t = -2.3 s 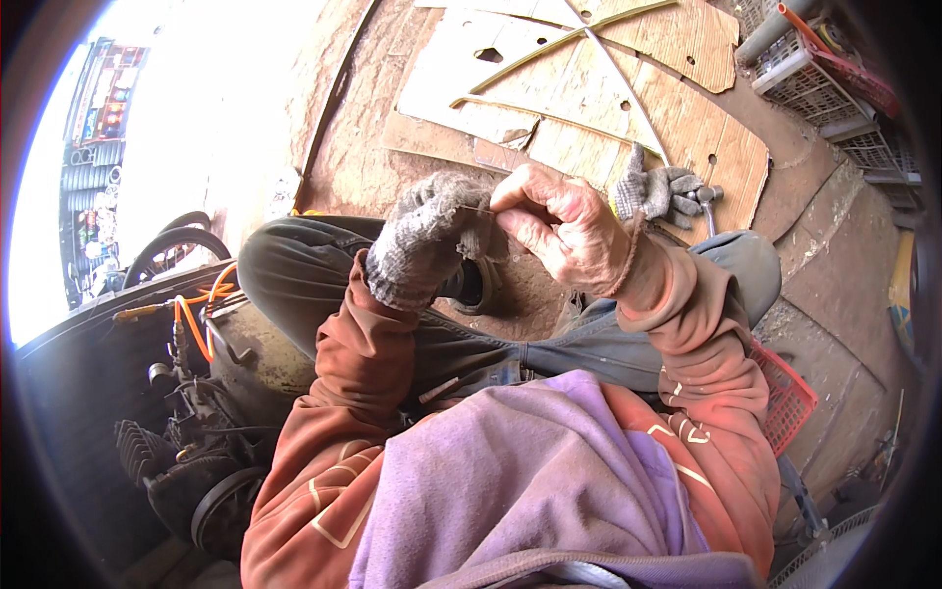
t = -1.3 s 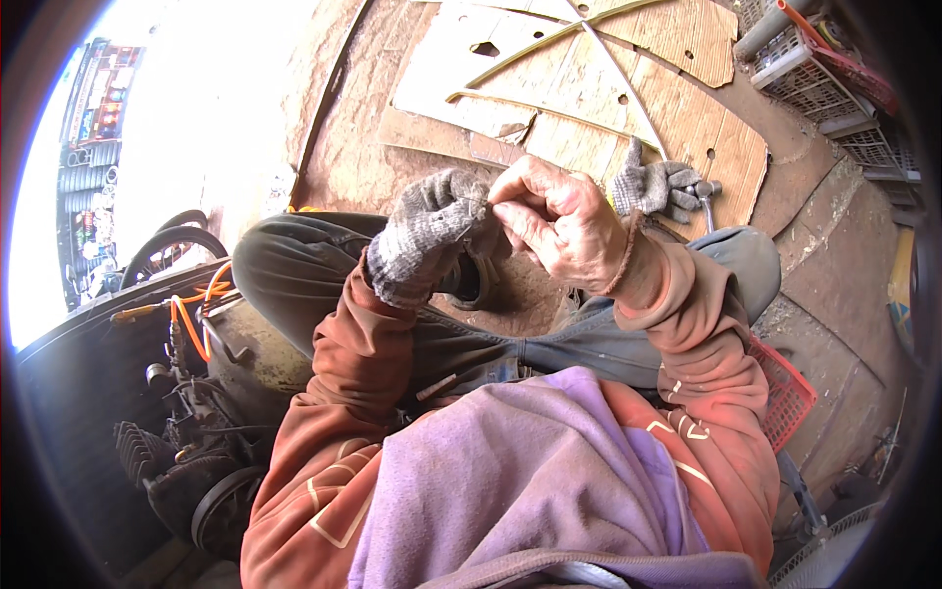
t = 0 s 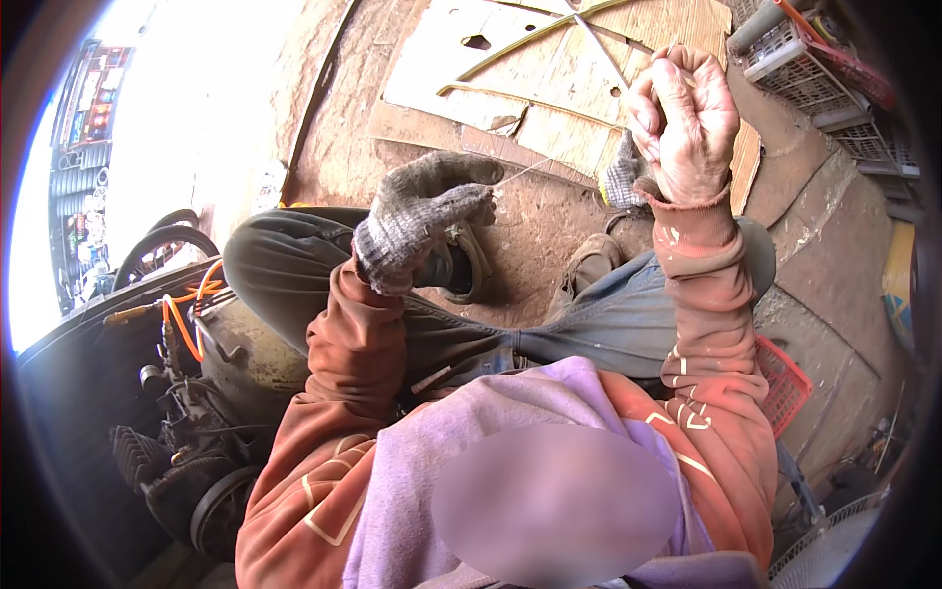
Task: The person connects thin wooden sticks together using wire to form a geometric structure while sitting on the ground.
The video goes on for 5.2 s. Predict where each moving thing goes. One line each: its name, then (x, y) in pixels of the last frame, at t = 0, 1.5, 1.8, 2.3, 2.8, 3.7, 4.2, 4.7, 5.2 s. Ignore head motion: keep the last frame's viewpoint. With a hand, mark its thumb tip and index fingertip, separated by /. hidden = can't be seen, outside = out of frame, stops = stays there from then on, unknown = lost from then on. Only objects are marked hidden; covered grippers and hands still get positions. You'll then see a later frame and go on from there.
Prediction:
thin metal needle with thread: (621, 91) (487, 166) (480, 183) (490, 181) (480, 172) (468, 188) (471, 187) (477, 183) (488, 182)
left hand: (483, 189)/(489, 172) (458, 175)/(453, 166) (459, 181)/(447, 159) (462, 187)/(456, 170) (446, 173)/(457, 176) (449, 191)/(463, 207) (449, 190)/(469, 205) (466, 186)/(468, 199) (486, 190)/(478, 199)
right hand: (664, 65)/(658, 59) (514, 178)/(507, 170) (512, 198)/(504, 189) (526, 198)/(511, 187) (522, 192)/(509, 180) (506, 208)/(496, 198) (501, 207)/(493, 200) (499, 196)/(487, 188) (500, 195)/(492, 171)

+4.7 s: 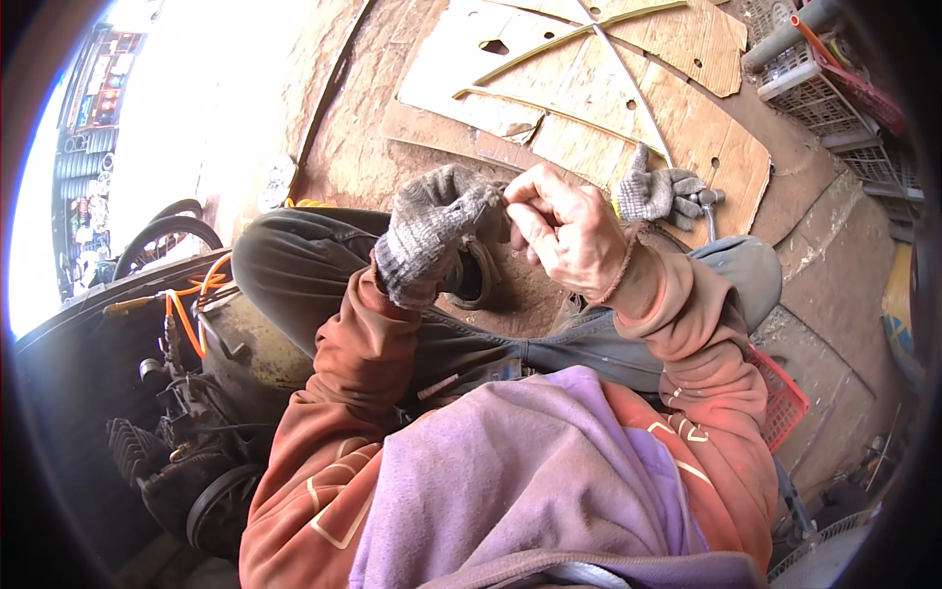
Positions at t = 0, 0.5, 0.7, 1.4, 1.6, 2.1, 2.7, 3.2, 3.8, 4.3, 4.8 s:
thin metal needle with thread: (499, 193) (509, 192) (524, 179) (584, 122) (609, 118) (582, 106) (502, 194) (501, 191) (497, 190) (500, 194) (567, 149)
left hand: (488, 195)/(488, 207) (505, 199)/(496, 208) (514, 203)/(500, 210) (514, 213)/(517, 213) (505, 197)/(522, 196) (494, 194)/(509, 192) (482, 199)/(476, 210) (490, 196)/(492, 222) (490, 191)/(490, 215) (492, 185)/(495, 220) (516, 201)/(512, 212)
right hand: (520, 207)/(509, 198) (520, 206)/(515, 181) (517, 204)/(518, 188) (620, 103)/(599, 109) (637, 99)/(612, 109) (585, 141)/(579, 137) (535, 205)/(527, 203) (536, 204)/(528, 204) (533, 204)/(528, 207) (524, 206)/(524, 201) (523, 215)/(508, 190)

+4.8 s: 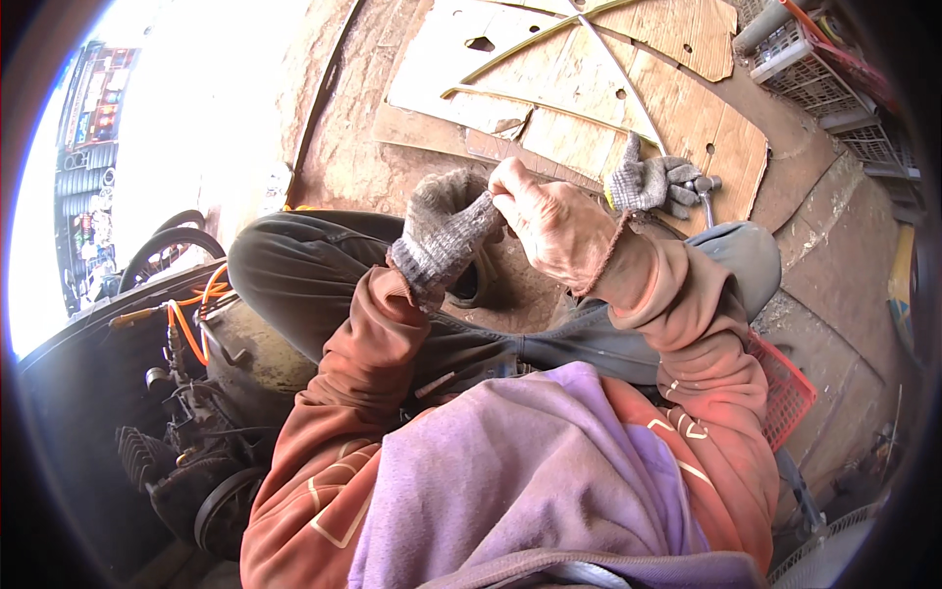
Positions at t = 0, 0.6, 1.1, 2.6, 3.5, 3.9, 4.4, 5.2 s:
thin metal needle with thread: (543, 142) (631, 80) (487, 160) (578, 108) (490, 182) (483, 179) (477, 192) (636, 88)
left hand: (500, 198)/(498, 209) (490, 187)/(490, 197) (466, 170)/(481, 199) (508, 201)/(502, 208) (456, 165)/(467, 174) (468, 170)/(477, 180) (500, 194)/(499, 197) (499, 187)/(492, 195)
right hand: (507, 211)/(490, 187) (642, 76)/(634, 76) (522, 179)/(512, 172) (590, 102)/(584, 110) (518, 192)/(515, 187) (514, 192)/(511, 188) (515, 199)/(507, 179) (619, 84)/(614, 85)

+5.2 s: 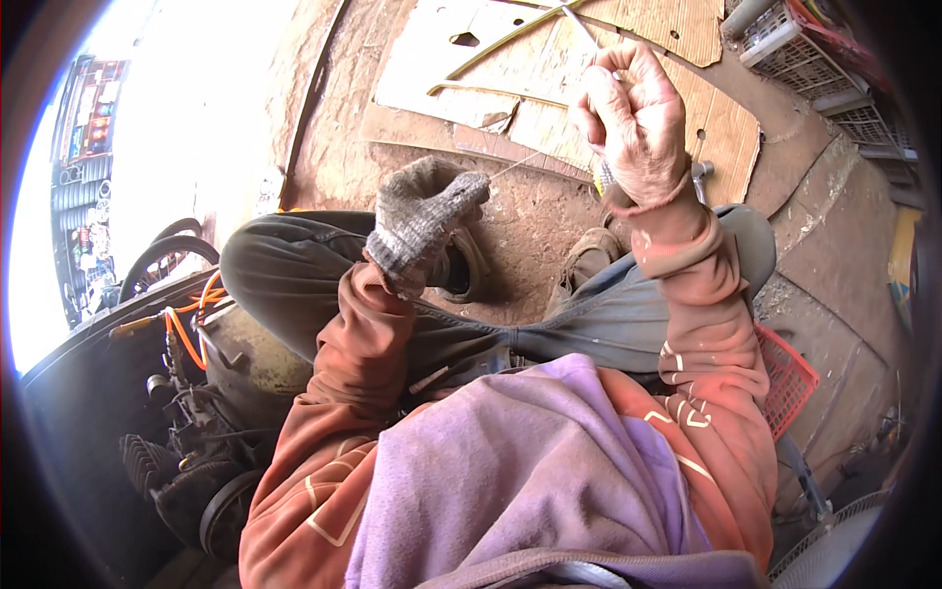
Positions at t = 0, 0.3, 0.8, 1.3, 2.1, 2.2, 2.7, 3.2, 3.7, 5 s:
thin metal needle with thread: (611, 74) (553, 115) (469, 182) (879, 269) hidden hidden (601, 213) (452, 53) (463, 58) (432, 194)
left hand: (481, 182)/(475, 190) (452, 170)/(464, 189) (446, 170)/(464, 192) (449, 318)/(455, 314) (499, 557)/(491, 506) (491, 562)/(483, 514) (340, 253)/(381, 253) (372, 205)/(409, 228) (412, 197)/(452, 222) (402, 174)/(409, 193)
right hand: (593, 70)/(588, 73) (519, 143)/(513, 141) (503, 183)/(489, 179) (809, 327)/(794, 269) unknown

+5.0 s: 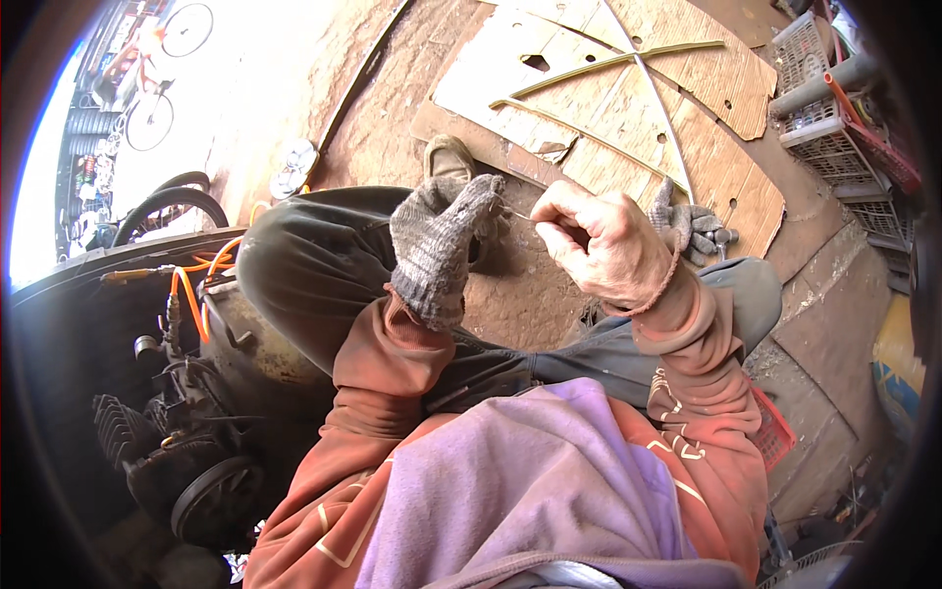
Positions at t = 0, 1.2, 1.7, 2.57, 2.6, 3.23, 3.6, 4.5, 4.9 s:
thin metal needle with thread: (517, 214) hidden (569, 191) (609, 146) (607, 150) (508, 211) (505, 211) (563, 183) (596, 169)
left hand: (488, 185)/(488, 205) (527, 210)/(515, 220) (542, 214)/(522, 226) (498, 189)/(494, 207) (497, 188)/(495, 208) (489, 186)/(497, 206) (491, 190)/(493, 210) (528, 210)/(514, 223) (530, 212)/(518, 227)
right hand: (549, 224)/(547, 224) (539, 212)/(532, 201) (574, 180)/(574, 181) (638, 131)/(629, 140) (632, 132)/(625, 140) (537, 226)/(535, 222) (535, 229)/(530, 222) (540, 217)/(532, 214) (640, 146)/(623, 149)

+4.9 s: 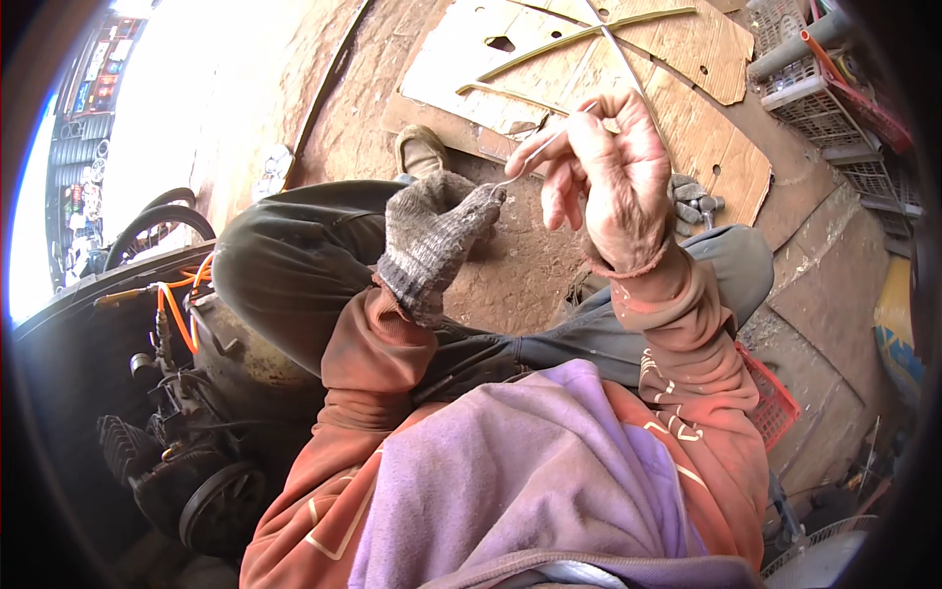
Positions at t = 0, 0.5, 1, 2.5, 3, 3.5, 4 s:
thin metal needle with thread: (548, 140) (614, 91) (486, 188) (571, 130) hidden (787, 217) (637, 103)
left hand: (495, 194)/(485, 210) (472, 181)/(469, 197) (455, 175)/(462, 211) (499, 195)/(486, 207) (421, 340)/(407, 311) (386, 404)/(397, 351) (518, 153)/(532, 136)
right hand: (592, 110)/(576, 116) (609, 95)/(607, 96) (510, 193)/(506, 187) (602, 116)/(585, 123) unknown

